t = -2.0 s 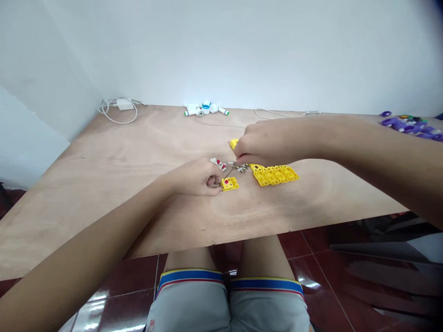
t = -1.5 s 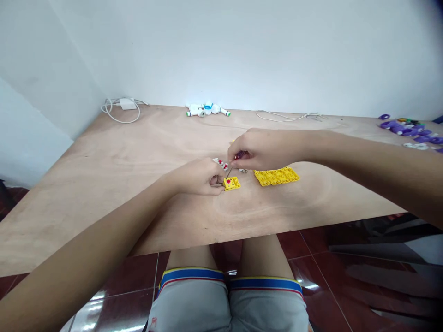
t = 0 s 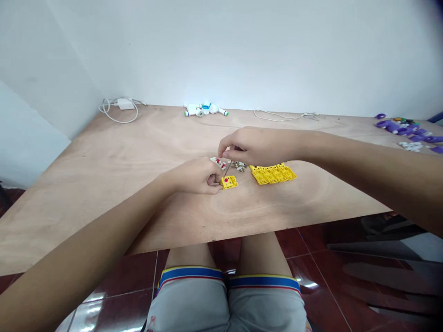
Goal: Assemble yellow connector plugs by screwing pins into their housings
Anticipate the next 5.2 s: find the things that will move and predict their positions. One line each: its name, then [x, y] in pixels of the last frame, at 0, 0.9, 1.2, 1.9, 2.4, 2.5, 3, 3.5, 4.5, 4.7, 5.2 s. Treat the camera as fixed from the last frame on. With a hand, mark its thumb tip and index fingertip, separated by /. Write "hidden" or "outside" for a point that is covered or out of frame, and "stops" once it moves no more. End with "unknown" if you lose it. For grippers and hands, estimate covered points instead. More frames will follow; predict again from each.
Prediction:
small screwdriver with purple handle: [230, 162] [233, 157] [233, 156] [236, 154] [229, 140] [229, 148] [235, 169] [233, 174] [234, 175] [234, 175] [245, 159]
right hand: [229, 158]/[224, 162] [229, 163]/[222, 158] [232, 163]/[225, 160] [232, 161]/[223, 153] [222, 146]/[225, 154] [222, 157]/[222, 161] [226, 178]/[223, 183] [227, 178]/[229, 181] [226, 181]/[230, 181] [228, 182]/[228, 182] [243, 163]/[240, 167]

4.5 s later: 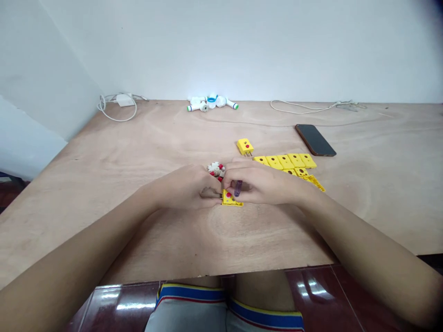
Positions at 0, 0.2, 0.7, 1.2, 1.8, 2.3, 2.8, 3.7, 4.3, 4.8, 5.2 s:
small screwdriver with purple handle: [238, 187] [238, 188] [255, 165] [289, 128] [256, 160] [248, 166] [247, 167] [249, 171] [251, 171] [251, 173] [247, 172]
left hand: [221, 201]/[214, 206] [221, 201]/[208, 204] [218, 200]/[205, 203] [218, 196]/[203, 197] [220, 197]/[206, 199] [231, 197]/[230, 191] [228, 197]/[227, 193] [228, 198]/[235, 189] stops
right hand: [228, 195]/[233, 195] [230, 196]/[230, 196] [251, 170]/[247, 174] [274, 122]/[260, 142] [258, 141]/[253, 155] [245, 154]/[247, 166] [244, 157]/[246, 169] [245, 170]/[244, 175] [246, 164]/[245, 175] [247, 164]/[237, 177] [237, 172]/[240, 164]

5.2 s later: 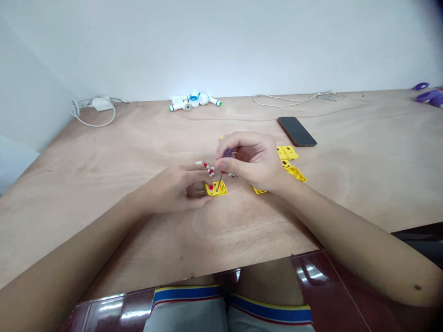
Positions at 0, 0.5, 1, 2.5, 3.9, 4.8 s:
right hand: [212, 170]/[216, 162] [220, 162]/[209, 149] [219, 164]/[207, 144] [217, 167]/[209, 150] [217, 166]/[211, 150] [218, 159]/[206, 147]

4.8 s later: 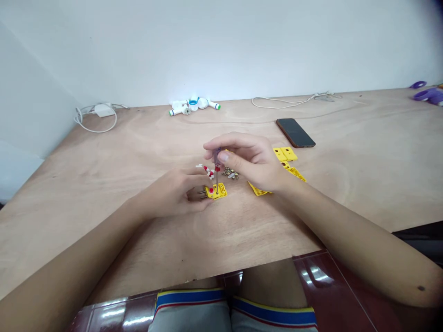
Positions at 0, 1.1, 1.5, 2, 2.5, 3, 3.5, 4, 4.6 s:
small screwdriver with purple handle: [217, 168] [222, 163] [221, 165] [221, 167] [221, 172] [213, 182] [219, 172] [219, 171] [219, 175]
right hand: [217, 163]/[205, 151] [218, 157]/[221, 143] [219, 159]/[220, 145] [216, 164]/[219, 149] [212, 158]/[214, 168] [200, 175]/[193, 175] [213, 181]/[202, 181] [214, 178]/[205, 180] [214, 171]/[210, 177]

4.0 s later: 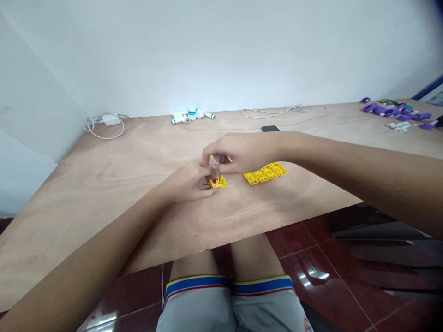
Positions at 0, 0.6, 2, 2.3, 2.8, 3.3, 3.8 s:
small screwdriver with purple handle: [221, 163] [222, 167] [227, 164] [226, 164] [227, 165] [227, 167] [234, 164]
right hand: [218, 168]/[211, 171] [218, 164]/[214, 169] [220, 167]/[213, 171] [219, 165]/[216, 171] [221, 168]/[213, 171] [219, 166]/[212, 171] [229, 161]/[222, 163]

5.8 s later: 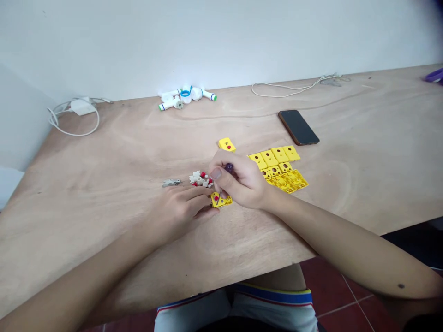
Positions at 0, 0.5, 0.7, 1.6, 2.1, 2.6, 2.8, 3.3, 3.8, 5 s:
small screwdriver with purple handle: [226, 180] [223, 180] [230, 190] [222, 195] [224, 195] [226, 194] [227, 193] [229, 191] [231, 188] [246, 152]
left hand: [218, 207]/[214, 205] [218, 204]/[219, 197] [218, 205]/[217, 202] [218, 205]/[219, 197] [216, 205]/[218, 198] [216, 205]/[220, 199] [216, 205]/[219, 199] [218, 206]/[221, 201] [218, 205]/[222, 199] [218, 206]/[216, 202]
right hand: [208, 174]/[214, 183] [203, 189]/[235, 197] [220, 205]/[252, 206] [212, 195]/[214, 197] [211, 195]/[212, 196] [213, 194]/[210, 195] [213, 195]/[205, 192] [214, 195]/[204, 187] [218, 194]/[205, 184] [243, 150]/[233, 143]

